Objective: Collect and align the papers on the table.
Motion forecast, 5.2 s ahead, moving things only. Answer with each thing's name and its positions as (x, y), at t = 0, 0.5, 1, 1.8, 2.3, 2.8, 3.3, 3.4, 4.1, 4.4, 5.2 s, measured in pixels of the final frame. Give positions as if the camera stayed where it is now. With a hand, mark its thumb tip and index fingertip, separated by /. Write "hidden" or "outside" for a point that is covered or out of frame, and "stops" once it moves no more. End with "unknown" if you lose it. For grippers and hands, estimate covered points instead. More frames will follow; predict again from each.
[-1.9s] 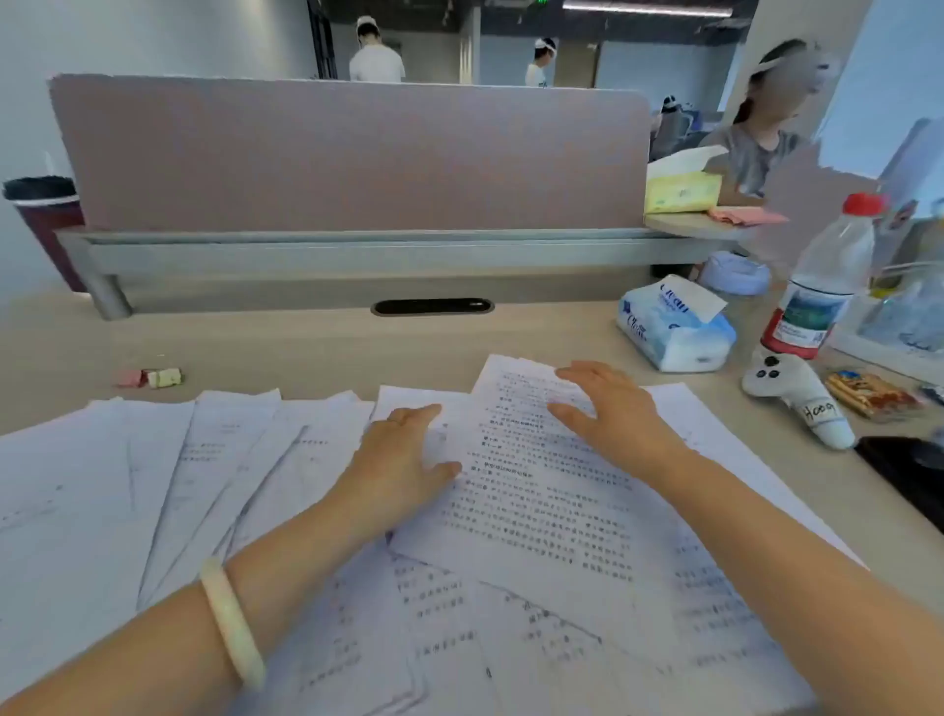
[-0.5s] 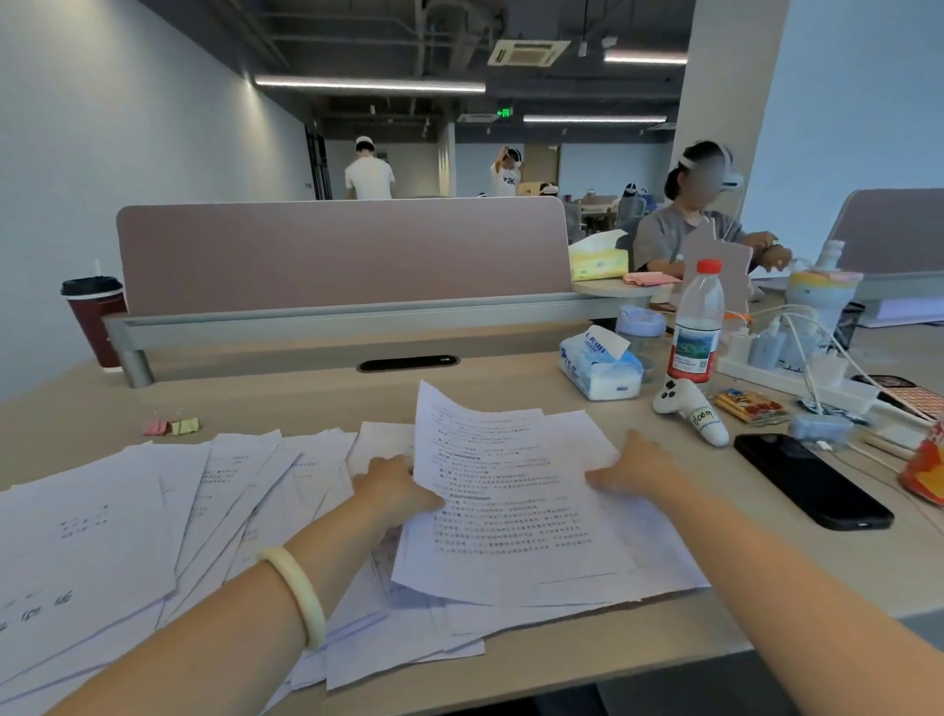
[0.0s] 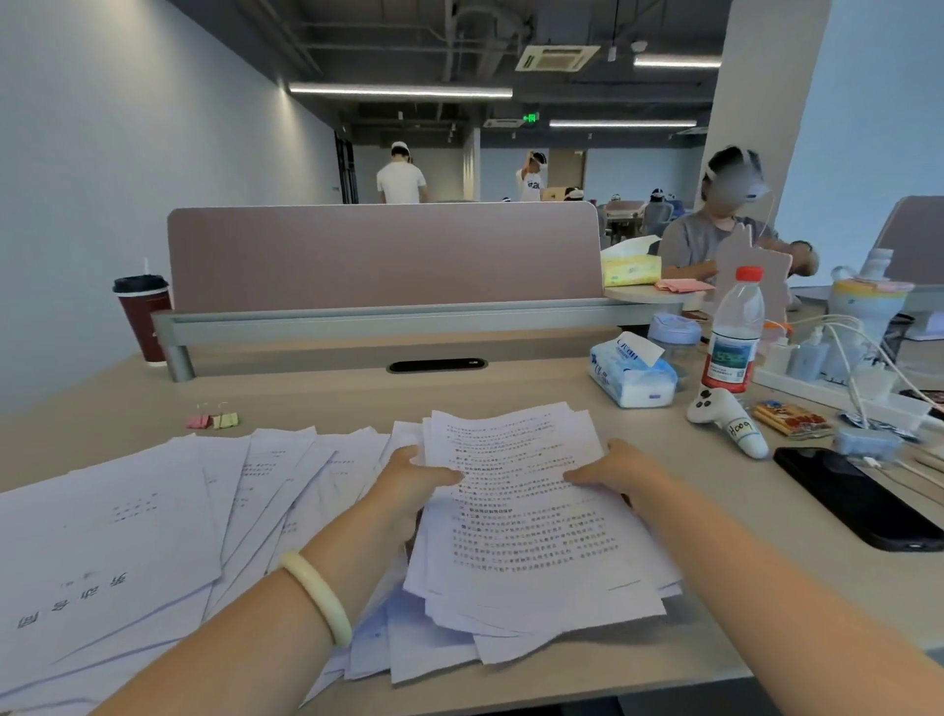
stack of white printed papers: (528, 517) (535, 421) (510, 382) (431, 377) (356, 467) (379, 478) (436, 486) (474, 463) (537, 358) (486, 277) (396, 383)
left hand: (464, 473)/(418, 449) (478, 405)/(467, 365) (453, 402)/(452, 365) (365, 390)/(370, 372) (294, 487)/(306, 476) (315, 480)/(326, 470) (381, 463)/(387, 461) (384, 455)/(389, 464) (481, 390)/(474, 367) (408, 315)/(396, 284) (320, 432)/(322, 413)
right hand: (565, 474)/(582, 456) (580, 402)/(574, 380) (558, 375)/(564, 369) (562, 392)/(566, 410) (459, 479)/(479, 483) (435, 431)/(427, 452) (488, 466)/(483, 451) (521, 441)/(511, 423) (608, 344)/(612, 310) (539, 295)/(565, 255) (450, 404)/(448, 391)

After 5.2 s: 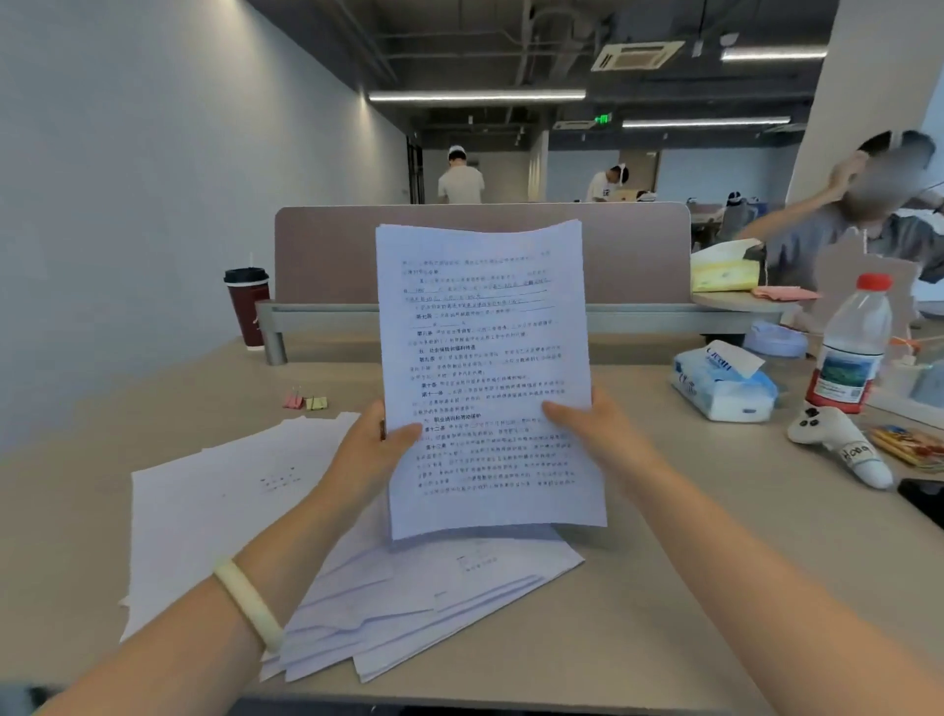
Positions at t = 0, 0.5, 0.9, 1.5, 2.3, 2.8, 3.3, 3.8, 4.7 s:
stack of white printed papers: (490, 376) (378, 442) (379, 439) (487, 388) (572, 412) (585, 467) (603, 358) (591, 359) (610, 355)
left hand: (417, 419)/(418, 400) (311, 476)/(321, 449) (310, 474)/(323, 449) (389, 421)/(395, 396) (499, 418)/(497, 415) (529, 455)/(537, 460) (511, 388)/(505, 386) (508, 313)/(512, 322) (522, 335)/(536, 332)
right hand: (542, 401)/(540, 387) (473, 505)/(508, 457) (468, 498)/(482, 497) (641, 337)/(622, 330) (666, 416)/(653, 398) (629, 483)/(615, 442) (679, 386)/(683, 344) (662, 378)/(668, 349) (663, 378)/(653, 366)

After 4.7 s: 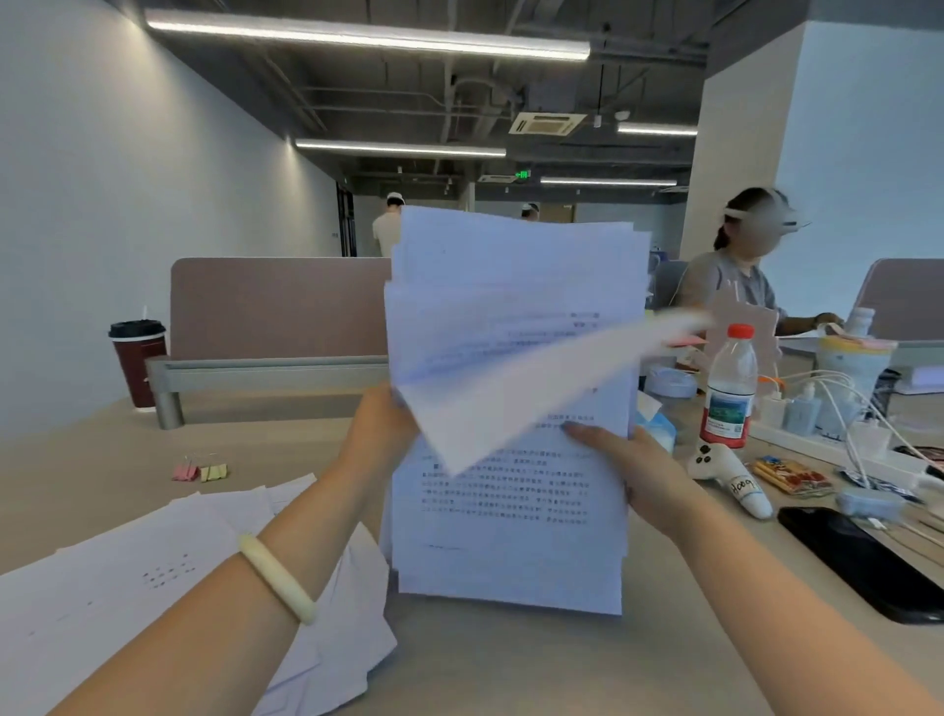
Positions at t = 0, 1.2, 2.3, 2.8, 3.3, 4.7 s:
stack of white printed papers: (513, 413) (495, 402) (489, 422) (487, 433) (480, 425) (387, 529)
left hand: (427, 396)/(441, 393) (425, 396)/(422, 382) (431, 414)/(413, 383) (449, 422)/(447, 403) (429, 401)/(432, 399) (138, 615)/(40, 605)
right hand: (562, 435)/(555, 422) (563, 392)/(565, 373) (549, 373)/(575, 362) (398, 350)/(395, 311) (551, 307)/(617, 250) (430, 505)/(426, 491)

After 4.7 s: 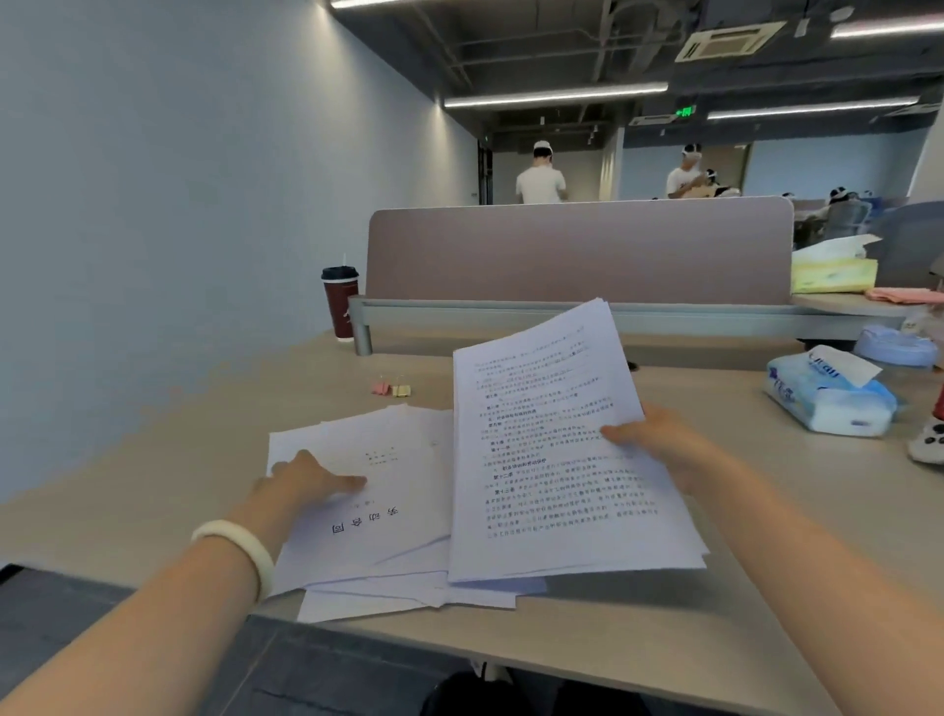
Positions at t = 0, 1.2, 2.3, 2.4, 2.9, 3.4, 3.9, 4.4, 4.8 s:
stack of white printed papers: (558, 450) (648, 478) (635, 314) (640, 313) (643, 321) (624, 360) (628, 363) (619, 367) (623, 336)
left hand: (369, 481)/(306, 462) (529, 426)/(538, 405) (578, 297)/(556, 256) (592, 304)/(567, 261) (602, 284)/(578, 249) (577, 307)/(534, 278) (580, 345)/(575, 322) (573, 328)/(573, 309) (572, 301)/(566, 277)
right hand: (601, 434)/(595, 423) (709, 468)/(696, 457) (725, 306)/(739, 277) (732, 295)/(756, 264) (730, 310)/(740, 292) (719, 284)/(731, 259) (575, 232)/(592, 144) (659, 237)/(680, 208) (685, 317)/(679, 322)

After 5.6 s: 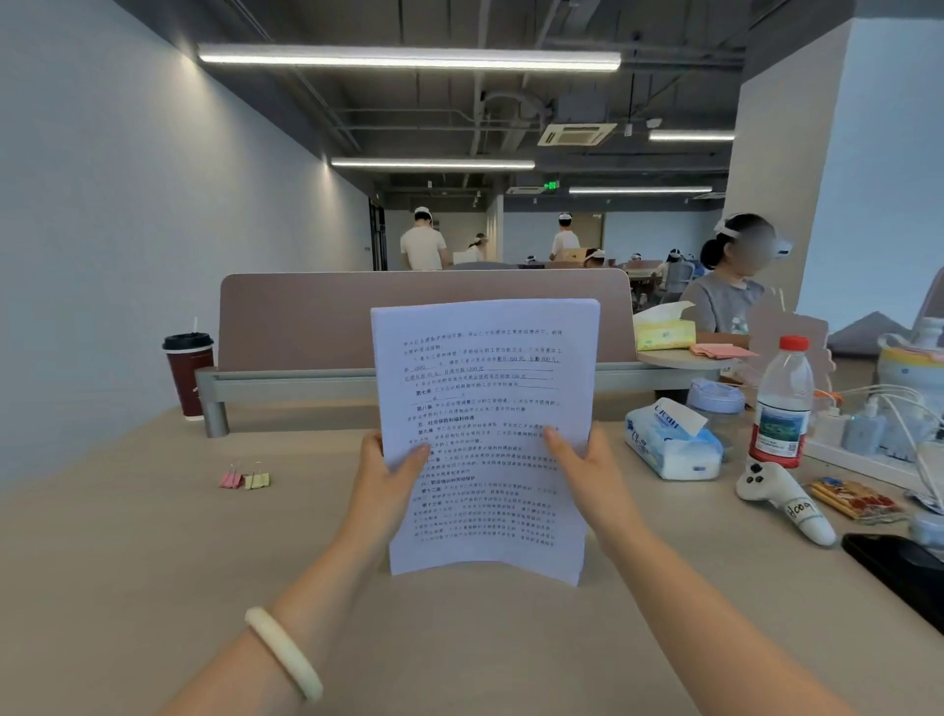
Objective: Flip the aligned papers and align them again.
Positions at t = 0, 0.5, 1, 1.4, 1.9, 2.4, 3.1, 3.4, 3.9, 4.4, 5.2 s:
stack of white printed papers: (487, 435) (488, 436) (468, 457) (489, 486) (489, 474) (491, 440) (496, 439) (501, 440) (465, 472) (496, 445) (506, 435)
left hand: (431, 440)/(407, 432) (417, 467)/(413, 460) (420, 376)/(422, 372) (404, 453)/(390, 432) (396, 450)/(393, 435) (480, 333)/(482, 278) (447, 458)/(437, 432) (444, 446)/(448, 431) (469, 398)/(478, 392) (400, 441)/(293, 410) (449, 430)/(442, 407)
right hand: (544, 426)/(553, 417) (553, 450)/(557, 442) (561, 371)/(562, 360) (584, 423)/(583, 412) (591, 435)/(603, 425) (548, 383)/(550, 381) (555, 408)/(560, 390) (562, 406)/(556, 395) (512, 417)/(519, 400) (547, 414)/(557, 420) (559, 421)/(566, 406)

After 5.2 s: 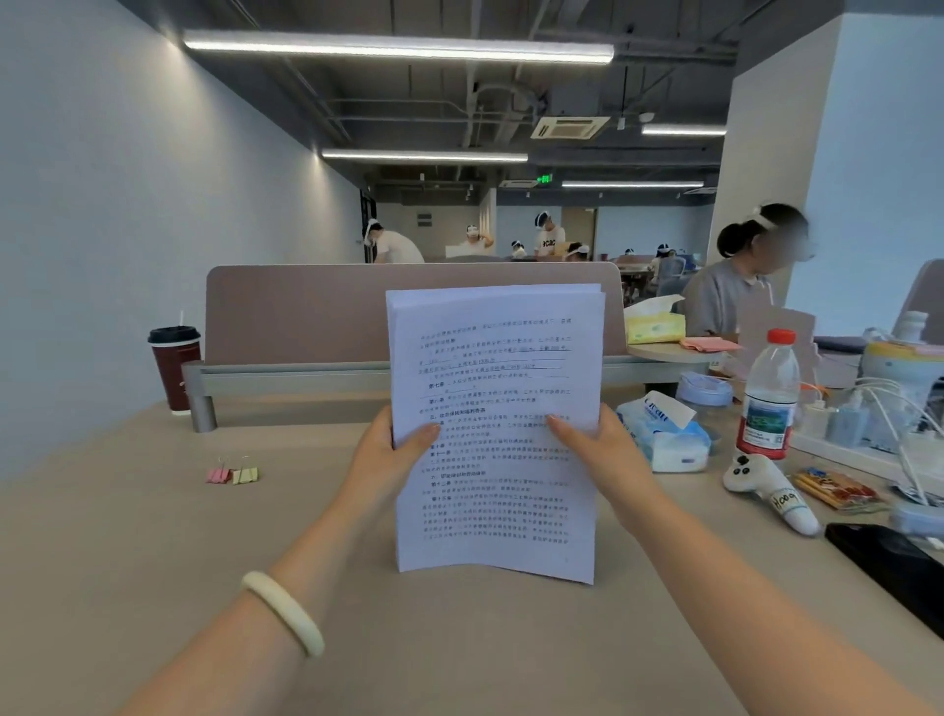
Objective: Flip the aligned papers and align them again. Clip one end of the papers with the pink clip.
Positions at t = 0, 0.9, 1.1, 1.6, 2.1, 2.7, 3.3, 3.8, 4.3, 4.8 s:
stack of white printed papers: (496, 428) (493, 439) (492, 435) (494, 434) (495, 440) (499, 521) (484, 530) (482, 536) (474, 544) (433, 540)
left hand: (438, 423)/(431, 400) (438, 417)/(446, 397) (435, 419)/(443, 398) (433, 417)/(438, 403) (440, 432)/(442, 412) (439, 486)/(443, 463) (409, 455)/(414, 460) (402, 468)/(407, 471) (263, 478)/(239, 463) (262, 465)/(246, 444)
right hand: (549, 414)/(555, 399) (413, 320)/(423, 299) (473, 320)/(489, 304) (564, 321)/(561, 324) (549, 353)/(553, 350) (552, 409)/(549, 406) (530, 469)/(523, 468) (505, 468)/(501, 470) (489, 468)/(489, 471) (444, 465)/(443, 464)

